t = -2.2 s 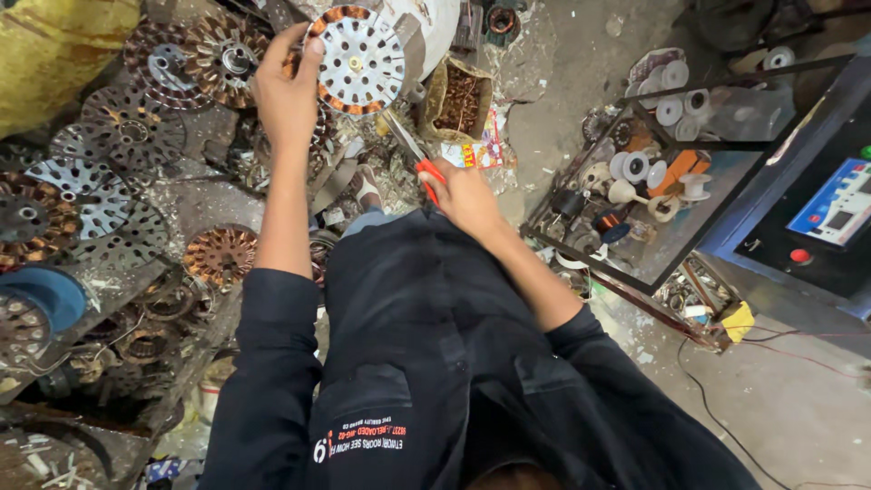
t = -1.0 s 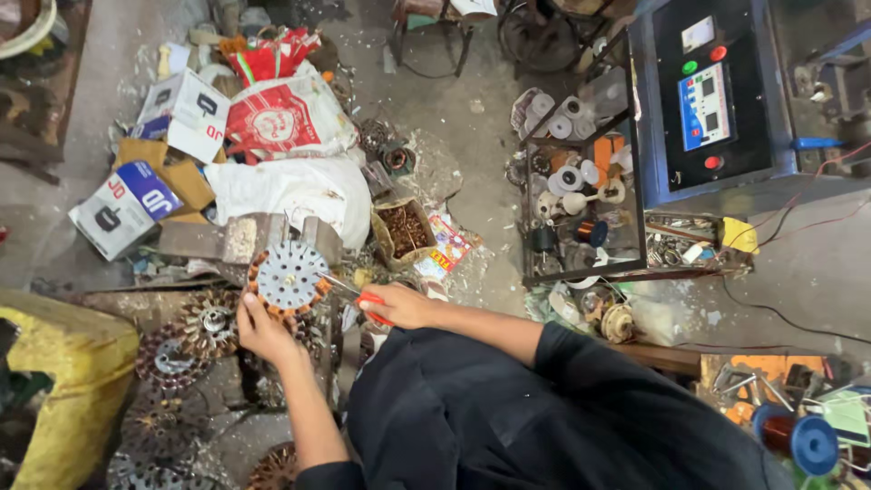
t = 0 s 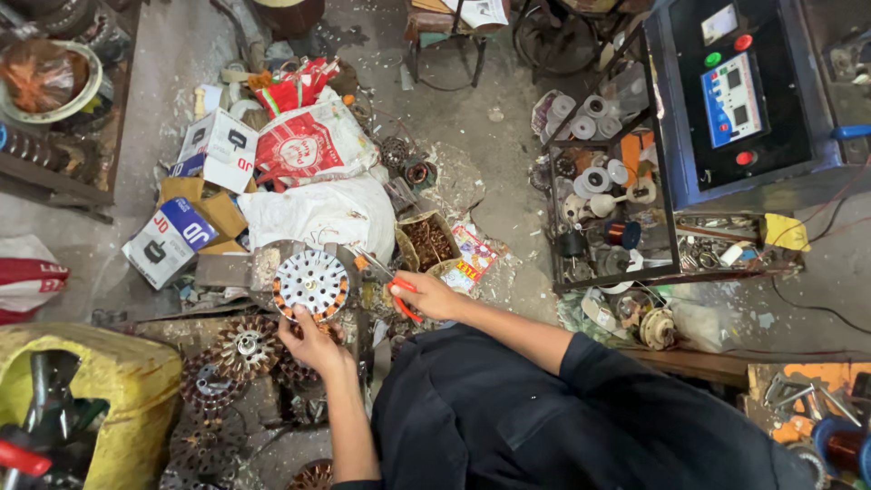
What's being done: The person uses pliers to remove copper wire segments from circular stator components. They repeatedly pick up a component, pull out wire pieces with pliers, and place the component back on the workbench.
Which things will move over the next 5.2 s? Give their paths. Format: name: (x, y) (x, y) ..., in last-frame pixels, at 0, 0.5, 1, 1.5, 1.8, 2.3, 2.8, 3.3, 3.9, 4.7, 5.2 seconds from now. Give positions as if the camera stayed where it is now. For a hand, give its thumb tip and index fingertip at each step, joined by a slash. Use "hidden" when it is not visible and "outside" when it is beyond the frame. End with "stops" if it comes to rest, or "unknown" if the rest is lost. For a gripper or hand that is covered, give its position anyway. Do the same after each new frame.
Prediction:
red-handled pliers: (395, 283) (401, 283) (396, 286) (374, 315) (347, 362) (365, 298) (358, 294) (342, 304) (350, 348) (366, 307) (361, 303)
silver slotted stator disc: (312, 286) (309, 284) (286, 290) (271, 301) (271, 301) (271, 301) (280, 308) (275, 304) (268, 305) (277, 302) (292, 285)
bunch of copper wire pieces: (305, 329) (317, 335) (301, 345) (293, 370) (294, 363) (237, 366) (254, 354) (256, 351) (301, 356) (244, 344) (271, 340)
left hand: (295, 309)/(287, 309) (281, 319)/(295, 309) (270, 333)/(282, 322) (252, 374)/(266, 362) (259, 354)/(273, 354) (228, 340)/(232, 338) (251, 327)/(243, 323) (246, 327)/(241, 322) (267, 369)/(270, 358) (245, 325)/(240, 321) (274, 314)/(265, 309)
right hand: (393, 288)/(391, 296) (401, 288)/(402, 297) (393, 289)/(392, 294) (377, 322)/(375, 327) (363, 365)/(366, 353) (372, 305)/(373, 296) (368, 300)/(376, 286) (344, 309)/(347, 301) (365, 358)/(365, 347) (370, 315)/(375, 306) (370, 316)/(362, 310)

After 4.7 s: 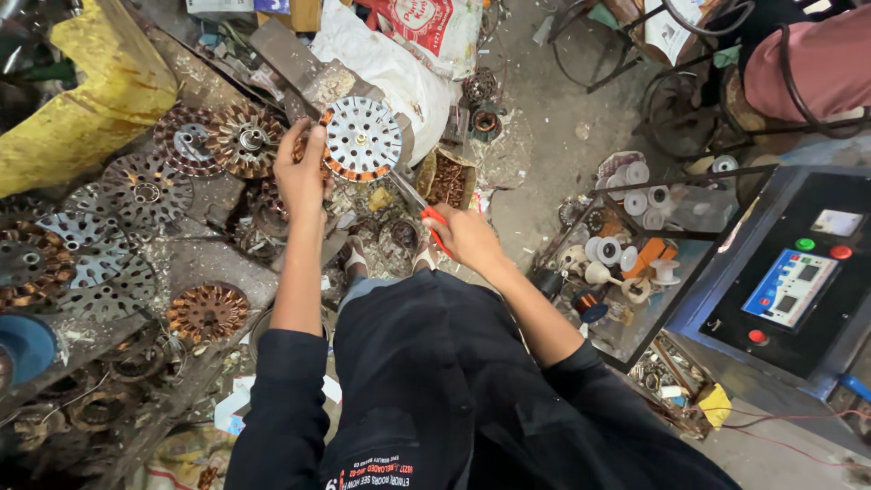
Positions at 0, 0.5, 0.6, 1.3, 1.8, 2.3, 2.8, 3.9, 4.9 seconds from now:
red-handled pliers: (425, 210) (413, 201) (406, 198) (442, 215) (374, 249) (427, 230) (419, 228) (418, 223) (511, 232)
silver slotted stator disc: (361, 139) (380, 135) (380, 142) (365, 142) (365, 142) (365, 142) (372, 146) (404, 153) (391, 157)
bunch of copper wire pieces: (301, 148) (325, 166) (329, 169) (313, 194) (340, 208) (299, 180) (312, 147) (355, 155) (343, 155)
left hand: (317, 132)/(312, 125) (345, 146)/(340, 134) (345, 149)/(340, 142) (290, 164)/(300, 156) (305, 174)/(321, 176) (279, 145)/(286, 149) (337, 131)/(322, 118) (375, 142)/(372, 137) (367, 146)/(360, 134)
right hand: (424, 220)/(430, 216) (412, 219)/(408, 208) (414, 215)/(410, 207) (439, 219)/(431, 226) (394, 265)/(391, 251) (426, 242)/(431, 240) (418, 237)/(425, 235) (410, 221)/(403, 229) (500, 237)/(497, 243)

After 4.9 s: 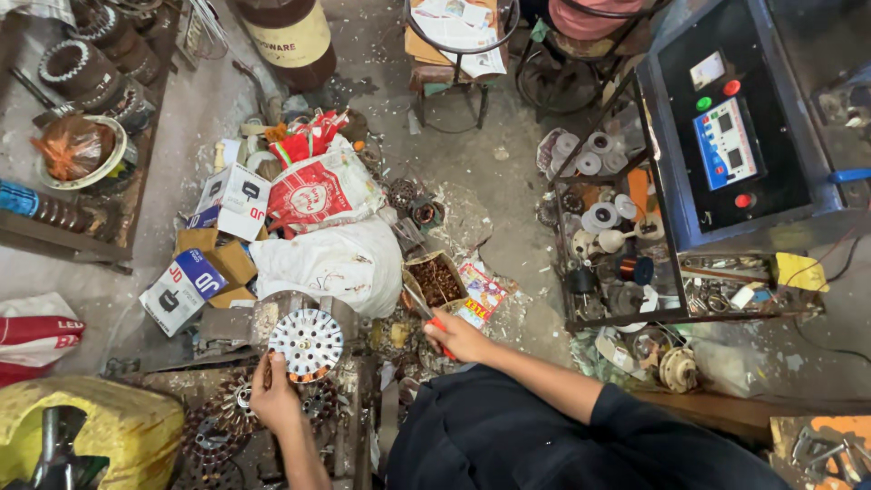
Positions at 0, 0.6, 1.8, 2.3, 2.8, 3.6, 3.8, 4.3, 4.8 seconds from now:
red-handled pliers: (430, 317) (403, 342) (369, 351) (366, 349) (353, 357) (350, 414) (371, 380) (360, 367) (346, 363)
silver slotted stator disc: (306, 344) (298, 348) (284, 339) (285, 339) (285, 351) stops
bunch of copper wire pieces: (267, 377) (281, 396) (242, 396) (255, 374) (273, 391) (300, 411) (261, 426) (257, 384) (259, 391)
left hand: (277, 356)/(270, 351) (275, 369)/(270, 368) (239, 371)/(246, 371) (259, 351)/(251, 351) (267, 371)/(261, 369) (269, 406)/(277, 402) (228, 414)/(240, 410) (264, 362)/(261, 363) (255, 371)/(256, 370)
right hand: (424, 329)/(428, 334) (398, 345)/(405, 349) (374, 360)/(379, 351) (371, 358)/(379, 347) (358, 367)/(360, 357) (366, 417)/(363, 406) (375, 390)/(381, 379) (359, 376)/(369, 375) (349, 372)/(352, 363)

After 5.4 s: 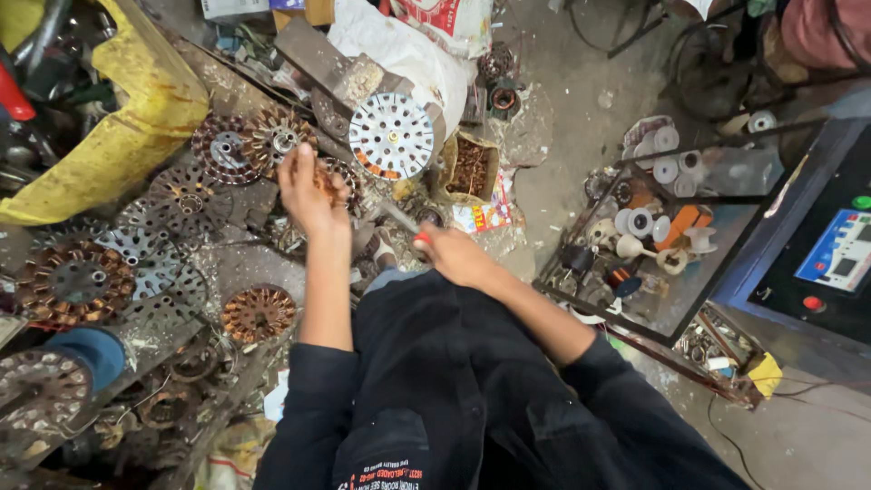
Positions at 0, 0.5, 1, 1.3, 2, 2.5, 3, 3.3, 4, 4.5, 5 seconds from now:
red-handled pliers: (412, 230) (426, 226) (433, 218) (428, 184) (395, 235) (449, 215) (432, 211) (435, 215) (413, 235) (425, 222) (407, 195)
bunch of copper wire pieces: (324, 182) (346, 129) (348, 148) (353, 167) (372, 204) (355, 189) (348, 162) (368, 191) (336, 197) (364, 178) (359, 174)
left hand: (314, 150)/(311, 149) (376, 121)/(361, 113) (368, 128)/(359, 125) (368, 147)/(358, 147) (345, 178)/(346, 176) (342, 143)/(338, 141) (366, 143)/(362, 138) (350, 148)/(350, 142) (318, 164)/(317, 163) (363, 136)/(360, 134) (356, 137)/(357, 135)
right hand: (414, 245)/(418, 237) (424, 233)/(432, 240) (435, 214)/(419, 218) (425, 198)/(433, 193) (411, 252)/(411, 238) (448, 228)/(457, 225) (429, 209)/(427, 218) (428, 218)/(433, 222) (418, 246)/(421, 235) (417, 227)/(421, 237) (400, 212)/(411, 207)

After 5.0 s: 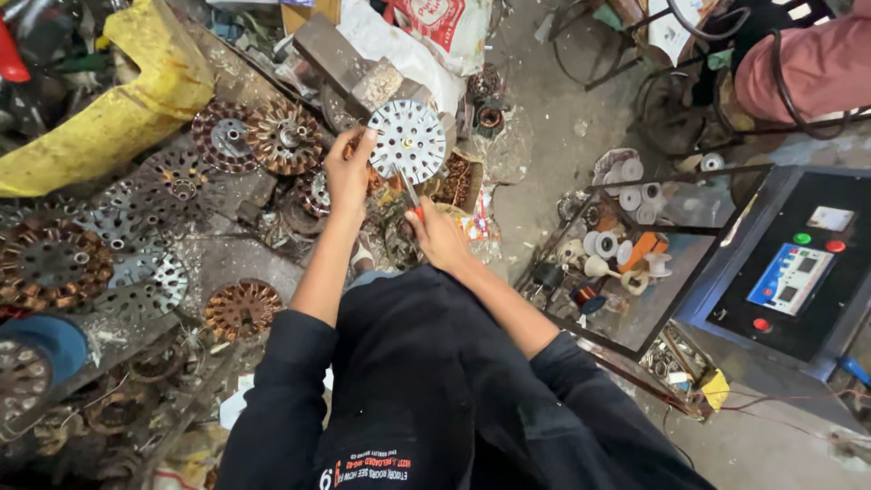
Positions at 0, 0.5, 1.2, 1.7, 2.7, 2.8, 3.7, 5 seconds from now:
red-handled pliers: (414, 201) (409, 204) (434, 211) (368, 255) (478, 280) (481, 283) (421, 247) (462, 235)
silver slotted stator disc: (406, 142) (407, 150) (405, 158) (405, 158) (405, 158) (405, 158) (405, 158) (377, 133)
bunch of copper wire pieces: (370, 177) (372, 184) (358, 182) (327, 238) hidden hidden hidden hidden
left hand: (371, 140)/(370, 138) (372, 143)/(371, 141) (333, 151)/(347, 148) (294, 221)/(312, 209) outside/(278, 456) outside/(285, 465) (306, 187)/(300, 180) (390, 133)/(374, 113)
right hand: (406, 217)/(416, 213) (411, 218)/(417, 212) (424, 221)/(424, 209) (388, 276)/(377, 250) (482, 296)/(479, 291) (482, 296)/(480, 292) (421, 259)/(425, 245) (459, 240)/(457, 241)

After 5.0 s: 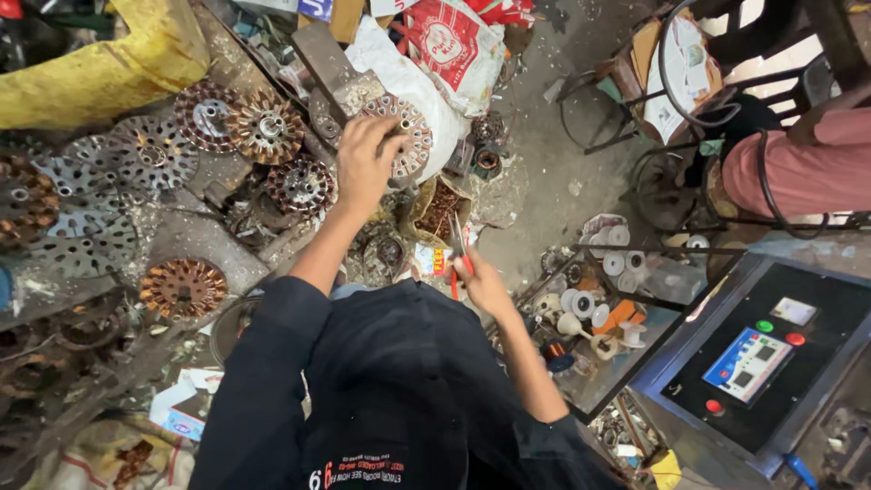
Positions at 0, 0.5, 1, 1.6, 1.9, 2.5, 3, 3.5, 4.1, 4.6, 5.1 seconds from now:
red-handled pliers: (460, 255) (444, 241) (473, 274) (458, 275) (459, 259) (468, 255) (476, 271) (452, 250) (432, 221) (420, 187) (403, 198)
silver slotted stator disc: (393, 137) (399, 156) (276, 269) (168, 233) (169, 202) stops
copper-wound stator disc: (182, 290) (182, 290) (182, 290) (182, 290) (186, 285) (284, 225) (399, 109) (386, 142) (377, 154) stops
left hand: (406, 140)/(394, 120) (413, 163)/(407, 146) (295, 249)/(284, 239) (215, 269)/(189, 243) (203, 290)/(186, 295) (268, 256)/(283, 263) (343, 113)/(335, 93) (319, 122)/(320, 101) (351, 121)/(351, 119) (349, 122)/(355, 115) (355, 125)/(357, 111)
right hand: (456, 259)/(454, 259) (439, 244)/(431, 243) (470, 273)/(465, 272) (455, 273)/(449, 273) (455, 258)/(449, 257) (466, 255)/(461, 254) (472, 268)/(466, 265) (450, 251)/(445, 249) (433, 235)/(439, 228) (430, 212)/(438, 210) (402, 212)/(409, 205)

